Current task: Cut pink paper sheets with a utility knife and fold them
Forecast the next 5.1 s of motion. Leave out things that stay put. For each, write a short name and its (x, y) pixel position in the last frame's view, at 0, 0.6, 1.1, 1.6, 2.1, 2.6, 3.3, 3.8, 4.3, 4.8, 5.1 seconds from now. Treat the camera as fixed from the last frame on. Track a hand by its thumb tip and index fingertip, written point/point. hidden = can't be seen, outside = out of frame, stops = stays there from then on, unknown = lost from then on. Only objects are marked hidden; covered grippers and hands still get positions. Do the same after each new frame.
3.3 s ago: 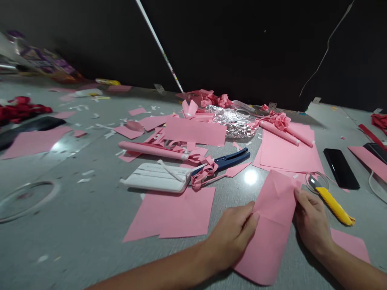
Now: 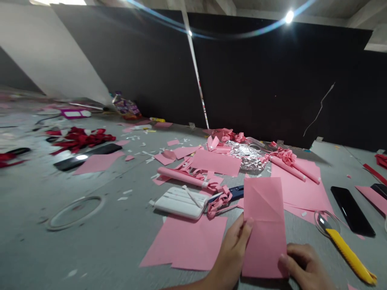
creased pink paper sheet: (265, 227) (276, 246) (278, 250) (278, 251) (279, 250) (279, 250) (280, 250) (280, 250) (284, 254) (284, 261) (280, 257)
left hand: (254, 216)/(258, 226) (267, 228)/(270, 242) (271, 234)/(275, 248) (268, 230)/(268, 249) (264, 225)/(260, 252) (265, 224)/(262, 252) (265, 225)/(265, 251) (265, 225)/(265, 249) (271, 233)/(272, 241) (283, 249)/(288, 252) (275, 243)/(281, 241)
right hand: (279, 256)/(277, 262) (282, 250)/(288, 280) (289, 241)/(301, 270) (291, 238)/(301, 268) (293, 234)/(299, 265) (294, 233)/(298, 265) (294, 234)/(297, 266) (294, 234)/(298, 266) (293, 234)/(291, 263) (291, 235)/(286, 264) (291, 236)/(290, 263)

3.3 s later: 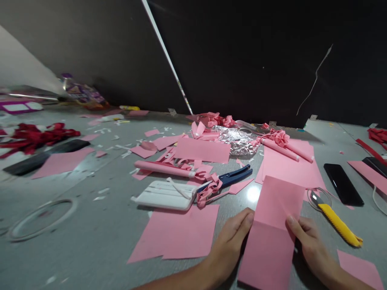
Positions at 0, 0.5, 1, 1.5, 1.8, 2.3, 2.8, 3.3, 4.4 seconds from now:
creased pink paper sheet: (273, 231) (273, 231) (277, 234) (277, 241) (273, 237) (273, 236) (266, 238) (283, 249) (268, 256)
left hand: (256, 210)/(258, 233) (257, 210)/(259, 231) (262, 218)/(265, 224) (275, 231)/(281, 232) (268, 226)/(274, 222) (270, 226)/(274, 226) (270, 236)/(273, 233) (267, 271)/(273, 233) (242, 221)/(242, 210)
right hand: (286, 215)/(291, 242) (286, 215)/(291, 242) (286, 215)/(284, 240) (284, 216)/(280, 241) (283, 217)/(284, 241) (281, 220)/(277, 237) (282, 218)/(273, 215) outside/(283, 232) (285, 215)/(283, 224)

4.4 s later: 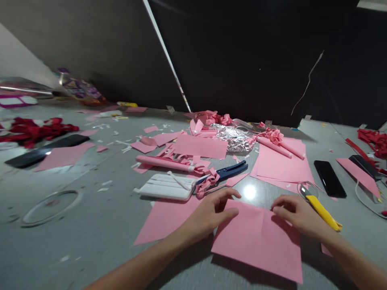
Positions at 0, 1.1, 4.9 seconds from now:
creased pink paper sheet: (259, 238) (260, 227) (248, 213)
left hand: (236, 209)/(237, 199) (232, 267)/(250, 237) (254, 239)/(256, 237)
right hand: (275, 204)/(273, 212) (275, 205)/(270, 208) (267, 227)/(259, 224)

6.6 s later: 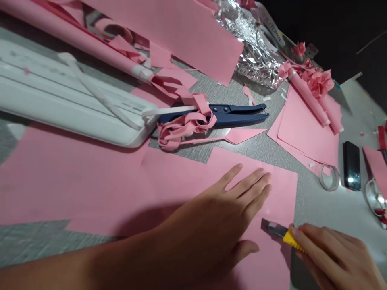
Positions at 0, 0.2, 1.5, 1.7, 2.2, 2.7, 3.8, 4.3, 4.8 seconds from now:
yellow utility knife: (293, 240) (292, 243) (284, 240) (285, 241) (282, 239) (285, 237) (297, 240) (301, 240) (306, 239)
left hand: (263, 246)/(271, 188) (264, 246)/(273, 189) (262, 244)/(270, 187) (260, 246)/(270, 187) (260, 247)/(270, 185) (261, 246)/(268, 183) (252, 234)/(268, 185) (250, 229)/(269, 185) (246, 229)/(268, 186)
right hand: (307, 249)/(290, 236) (309, 253)/(289, 235) (300, 250)/(280, 232) (302, 252)/(281, 234) (299, 249)/(281, 232) (301, 247)/(284, 231) (311, 253)/(294, 232) (311, 251)/(296, 230) (318, 252)/(301, 231)

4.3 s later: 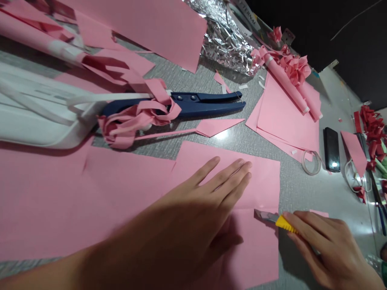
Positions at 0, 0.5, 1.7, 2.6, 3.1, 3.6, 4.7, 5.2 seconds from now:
creased pink paper sheet: (233, 213) (233, 213) (229, 213) (229, 218) (265, 240) (249, 221) (249, 216) (251, 215)
yellow utility knife: (286, 225) (291, 222) (302, 223) (324, 230) (319, 235) (296, 225) (282, 227) (286, 224)
left hand: (236, 222)/(252, 176) (232, 223)/(252, 177) (228, 220)/(251, 179) (240, 240)/(258, 188) (227, 281)/outside (240, 238)/(251, 193) (243, 242)/(253, 189) (239, 237)/(255, 188)
right hand: (297, 233)/(282, 216) (303, 233)/(287, 216) (314, 233)/(298, 217) (330, 240)/(320, 225) (323, 244)/(315, 235) (299, 233)/(285, 219) (295, 239)/(277, 220) (298, 235)/(280, 219)

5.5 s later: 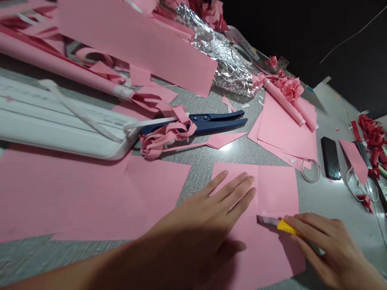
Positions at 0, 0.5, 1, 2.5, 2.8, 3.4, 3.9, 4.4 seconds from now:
yellow utility knife: (288, 227) (291, 227) (295, 226) (307, 224) (308, 223) (311, 223) (316, 223) (319, 223)
left hand: (240, 243)/(256, 194) (240, 238)/(256, 193) (241, 240)/(256, 194) (231, 231)/(255, 192) (231, 231)/(256, 193) (229, 231)/(255, 193) (240, 234)/(256, 193) (241, 234)/(257, 192)
right hand: (296, 238)/(281, 222) (300, 236)/(284, 222) (304, 235)/(288, 221) (314, 231)/(300, 219) (316, 230)/(302, 219) (318, 231)/(305, 218) (322, 230)/(309, 219) (325, 230)/(312, 219)

